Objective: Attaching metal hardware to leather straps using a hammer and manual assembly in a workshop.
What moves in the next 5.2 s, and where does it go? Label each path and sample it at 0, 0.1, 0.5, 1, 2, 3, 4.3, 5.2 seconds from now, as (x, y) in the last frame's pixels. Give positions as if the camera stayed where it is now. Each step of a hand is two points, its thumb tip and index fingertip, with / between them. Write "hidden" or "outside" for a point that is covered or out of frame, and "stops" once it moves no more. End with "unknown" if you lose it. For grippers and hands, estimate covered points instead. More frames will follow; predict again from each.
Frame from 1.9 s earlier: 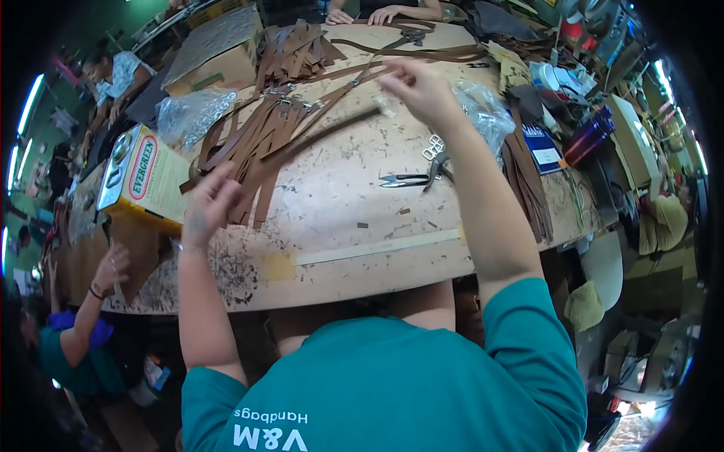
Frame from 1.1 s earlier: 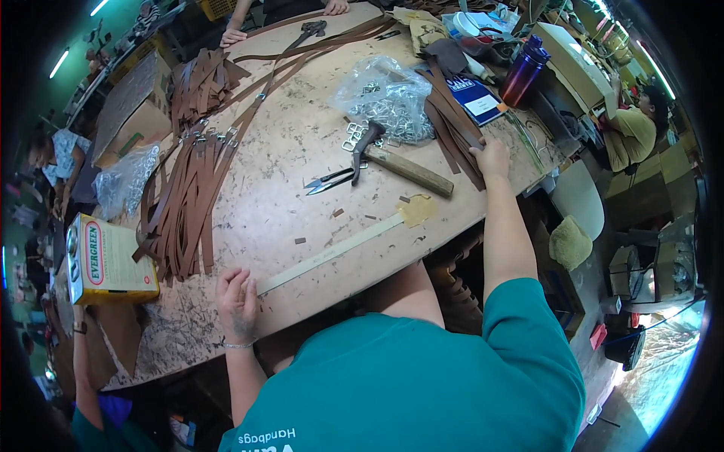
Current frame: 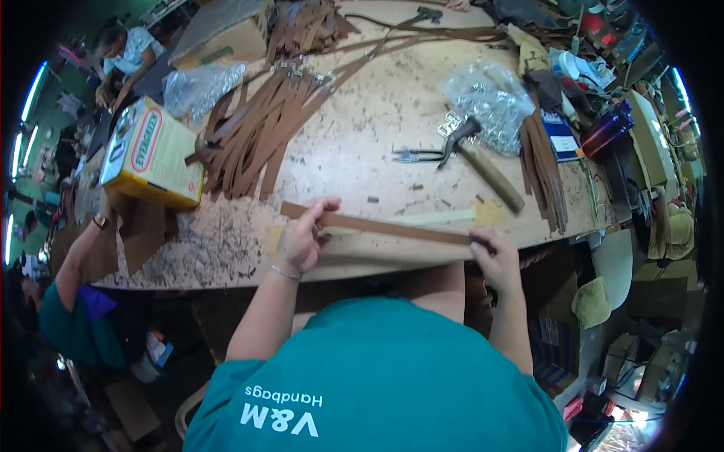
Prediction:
left hand: (314, 201)/(332, 198) (310, 210)/(322, 205) (299, 222)/(295, 210) (306, 240)/(303, 225) (298, 256)/(302, 246) (292, 257)/(293, 247) (295, 258)/(302, 245) (295, 256)/(301, 246)
right hand: (474, 247)/(473, 231) (474, 239)/(476, 225) (478, 232)/(480, 216) (469, 226)/(477, 221) (475, 231)/(480, 220) (468, 234)/(475, 223) (476, 231)/(481, 218) (476, 231)/(481, 219)

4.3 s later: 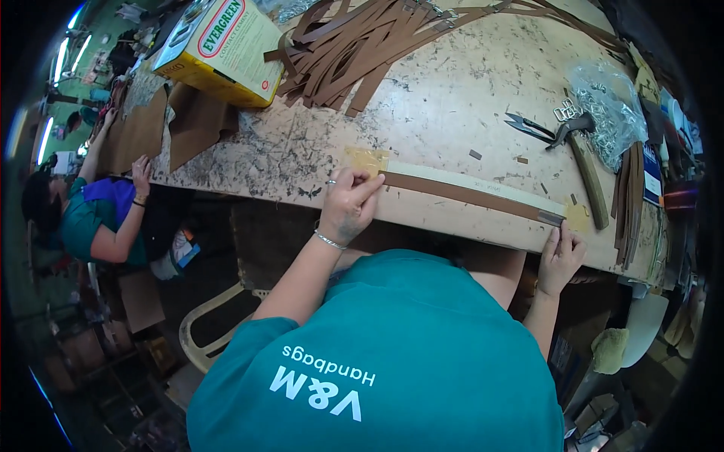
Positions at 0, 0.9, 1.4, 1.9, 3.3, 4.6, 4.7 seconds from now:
wooden-handled hammer: (583, 162) (583, 162) (583, 162) (583, 162) (612, 196) (612, 214) (612, 214)
left hand: (370, 189)/(382, 177) (371, 187)/(382, 178) (456, 189)/(458, 184) (533, 227)/(538, 221) (537, 225)/(541, 221) (538, 223)/(543, 212) (537, 223)/(541, 211)
right hand: (555, 230)/(564, 220) (555, 230)/(565, 221) (549, 227)/(558, 220) (547, 227)/(558, 220) (600, 204)/(614, 194) (568, 219)/(565, 219) (567, 218)/(564, 217)

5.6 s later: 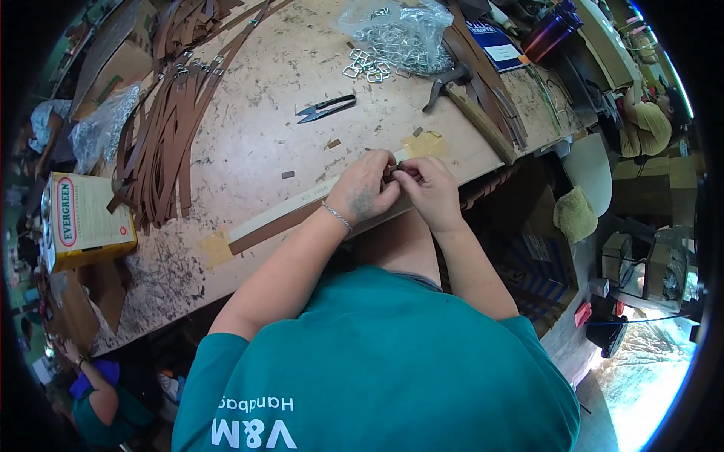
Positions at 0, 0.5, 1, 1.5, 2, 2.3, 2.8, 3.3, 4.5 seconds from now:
left hand: (394, 180)/(392, 164) (392, 180)/(391, 167) (393, 181)/(391, 166) (387, 180)/(384, 170) (387, 181)/(383, 164) (386, 181)/(384, 170) (387, 180)/(385, 171) (370, 167)/(370, 154) (380, 188)/(385, 176)
right hand: (402, 172)/(406, 162) (405, 181)/(404, 172) (404, 180)/(402, 171) (406, 184)/(402, 173) stops

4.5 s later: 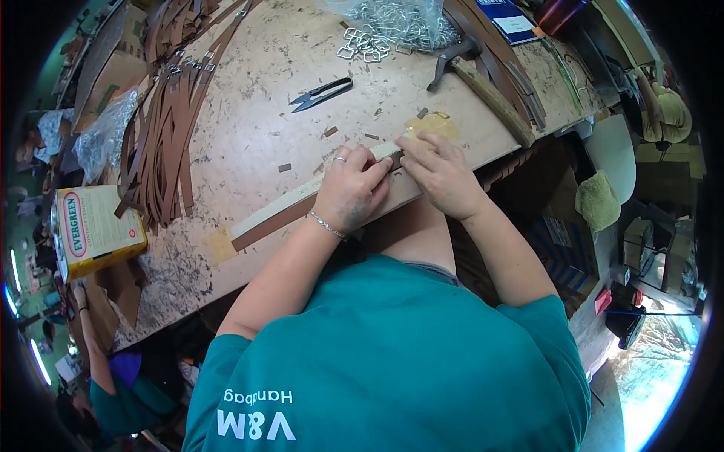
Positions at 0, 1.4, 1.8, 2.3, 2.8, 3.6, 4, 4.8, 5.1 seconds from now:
brown leather strap: (309, 205) (312, 202) (314, 201) (313, 202) (316, 201) (307, 203) (332, 220) (208, 117) hidden
wooden-handled hammer: (481, 90) (482, 81) (500, 131) (429, 183) (452, 181) (445, 166) (410, 74) stops
rectangular metal ring: hidden (413, 154) (407, 155) (409, 156) (411, 157) (411, 153) (406, 167) (279, 52) hidden
left hand: (384, 176)/(389, 163) (372, 197)/(377, 170) (368, 205)/(371, 179) (370, 208)/(372, 179) (371, 205)/(372, 176) (362, 195)/(357, 171) (367, 204)/(359, 195) (167, 208)/(168, 188) (168, 212)/(154, 203)
right hand: (415, 174)/(406, 160) (494, 104)/(504, 80) (487, 168)/(505, 137) (448, 207)/(445, 169) (449, 202)/(451, 164) (452, 186)/(452, 145) (430, 94)/(417, 61) (272, 66)/(273, 57) (459, 46)/(468, 43)

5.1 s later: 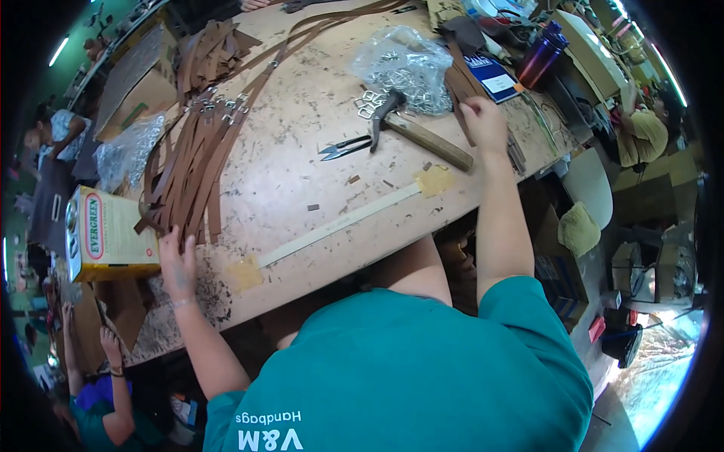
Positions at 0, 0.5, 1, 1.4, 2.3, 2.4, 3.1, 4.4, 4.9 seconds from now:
brown leather strap: hidden (485, 107) (485, 108) (506, 113) (327, 198) (316, 220) (290, 254) (298, 262) (326, 245)
left hand: (190, 238)/(176, 226) (275, 247)/(270, 231) (468, 133)/(462, 144) (471, 121)/(463, 122) (274, 162)/(287, 145) (239, 195)/(245, 181) (232, 244)/(235, 232) (249, 254)/(259, 236) (276, 287)/(271, 276)
right hand: (457, 108)/(463, 105) (498, 131)/(496, 136) (486, 131)/(482, 132) (518, 143)/(510, 139) (437, 243)/(424, 236) (425, 226)/(415, 223) (377, 253)/(379, 245) (366, 255)/(359, 249) (380, 221)/(378, 215)

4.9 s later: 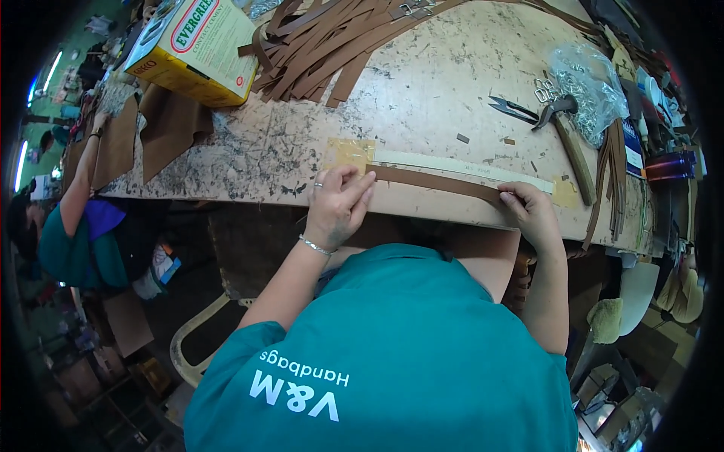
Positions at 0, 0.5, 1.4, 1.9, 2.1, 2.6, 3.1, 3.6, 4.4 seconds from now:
brown leather strap: (447, 183) (462, 184) (470, 185) (470, 187) (470, 187) (462, 193) (467, 189) stops
left hand: (368, 192)/(372, 177) (368, 188)/(372, 172) (355, 185)/(358, 169) (351, 186)/(355, 172) (346, 187)/(349, 173) (334, 191)/(338, 174) (356, 189)/(363, 175) (359, 188)/(366, 172) (345, 186)/(350, 172)
right hand: (504, 195)/(503, 188) (510, 197)/(517, 177) (477, 224)/(501, 194) (519, 216)/(544, 204) (522, 216)/(542, 205) (513, 221)/(534, 207) (530, 220)/(551, 207) (535, 222)/(552, 209) (526, 218)/(544, 206)

